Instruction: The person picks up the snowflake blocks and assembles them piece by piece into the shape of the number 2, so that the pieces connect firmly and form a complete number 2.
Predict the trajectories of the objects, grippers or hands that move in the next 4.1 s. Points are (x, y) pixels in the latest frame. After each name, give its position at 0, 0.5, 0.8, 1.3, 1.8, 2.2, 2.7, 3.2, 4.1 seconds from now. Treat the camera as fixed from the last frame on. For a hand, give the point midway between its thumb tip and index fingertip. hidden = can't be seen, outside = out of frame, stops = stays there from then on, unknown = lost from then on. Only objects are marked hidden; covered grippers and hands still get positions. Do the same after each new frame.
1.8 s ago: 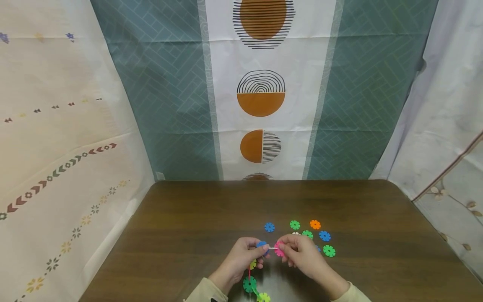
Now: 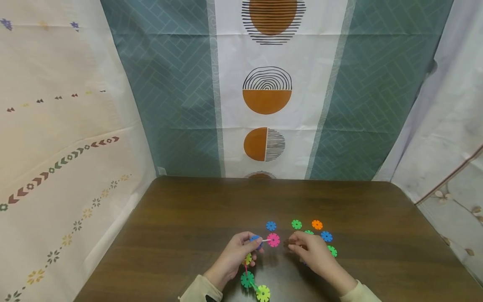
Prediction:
brown snowflake block: (288, 243) (287, 240) (287, 241) (283, 245) (284, 244) (277, 233) (274, 234) (273, 235) (279, 238)
blue snowflake block: (272, 226) (272, 226) (272, 226) (272, 226) (272, 226) (272, 226) (271, 226) (279, 233) (290, 239)
right hand: (286, 247) (286, 245) (285, 246) (283, 249) (282, 247) (279, 233) (267, 229) (273, 235) (287, 235)

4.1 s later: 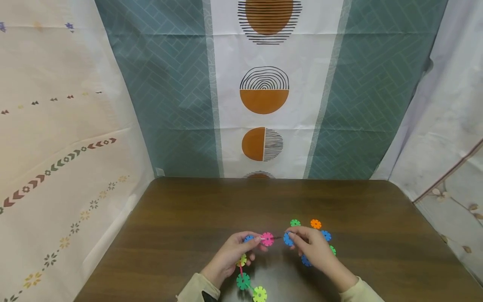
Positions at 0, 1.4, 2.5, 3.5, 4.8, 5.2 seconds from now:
blue snowflake block: (306, 261) (307, 260) (301, 245) (296, 245) stops
right hand: (285, 234) (301, 255) (300, 246) (296, 250) stops

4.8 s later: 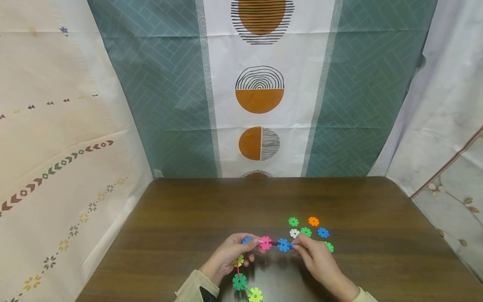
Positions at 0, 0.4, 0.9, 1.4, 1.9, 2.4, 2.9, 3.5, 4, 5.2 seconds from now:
multicolored snowflake block chain: (239, 260) (239, 262) (246, 264) (238, 274) (237, 273) (238, 272) (236, 271) stops
blue snowflake block: (284, 245) (283, 244) (284, 245) (279, 250) (278, 249) (277, 248) (273, 246) (268, 243) stops
blue snowflake block: (294, 245) (292, 243) (293, 245) (288, 249) (287, 247) (285, 247) (282, 244) (277, 241) stops
left hand: (259, 243) (259, 245) (260, 251) (272, 255) (274, 252) (274, 250) (269, 248) (265, 247) (267, 243) (267, 243)
right hand: (290, 247) (291, 246) (290, 247) (286, 251) (283, 251) (283, 251) (293, 242) (323, 247) stops

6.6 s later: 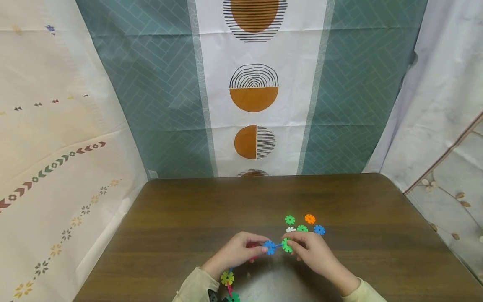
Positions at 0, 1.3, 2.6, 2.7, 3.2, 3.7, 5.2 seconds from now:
multicolored snowflake block chain: (228, 275) (241, 234) (242, 214) (241, 214) (240, 212) (239, 215) (240, 219)
blue snowflake block: (269, 247) (272, 239) (265, 243) (264, 243) (262, 241) (261, 241) (266, 243)
blue snowflake block: (278, 245) (280, 242) (269, 250) (268, 249) (265, 247) (264, 247) hidden
green snowflake block: (288, 245) (288, 246) (273, 256) (272, 255) (269, 252) stops
blue snowflake block: hidden hidden hidden hidden (310, 243) (307, 238) (276, 246)
left hand: (267, 247) (275, 254) (268, 252) (267, 252) (265, 249) (264, 250) (269, 250)
right hand: (282, 243) (284, 244) (288, 254) (296, 248) (308, 246) (301, 243) (272, 249)

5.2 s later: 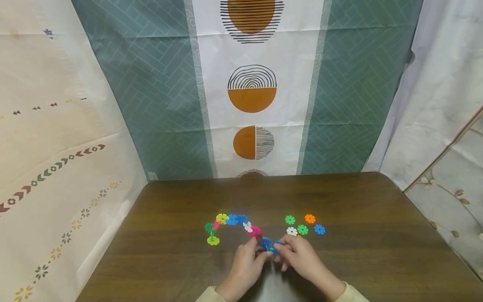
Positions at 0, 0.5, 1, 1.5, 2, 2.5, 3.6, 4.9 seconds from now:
orange snowflake block: (297, 240) (297, 240) (297, 240) (297, 240) (297, 240) (297, 240) (299, 243) (281, 243)
right hand: (272, 249) (273, 250) (273, 249) (274, 251) (274, 249) (293, 240) (297, 247) (278, 244)

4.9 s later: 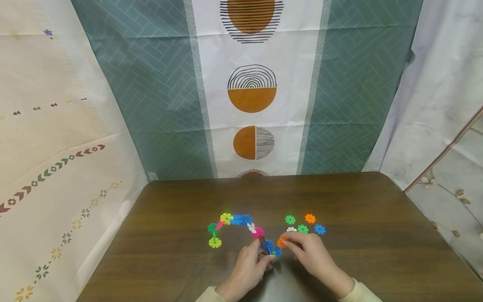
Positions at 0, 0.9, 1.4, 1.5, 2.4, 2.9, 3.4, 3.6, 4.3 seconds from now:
green snowflake block: (274, 254) (273, 262) (268, 258) (268, 258) (268, 264) (269, 263) (267, 264) (265, 260) (264, 257)
blue snowflake block: (278, 252) (277, 257) (273, 252) (273, 253) (272, 259) stops
orange snowflake block: (281, 243) (280, 247) (277, 244) (277, 244) (274, 249) (273, 250) stops
right hand: (278, 244) (277, 248) (274, 245) (274, 247) (272, 252) stops

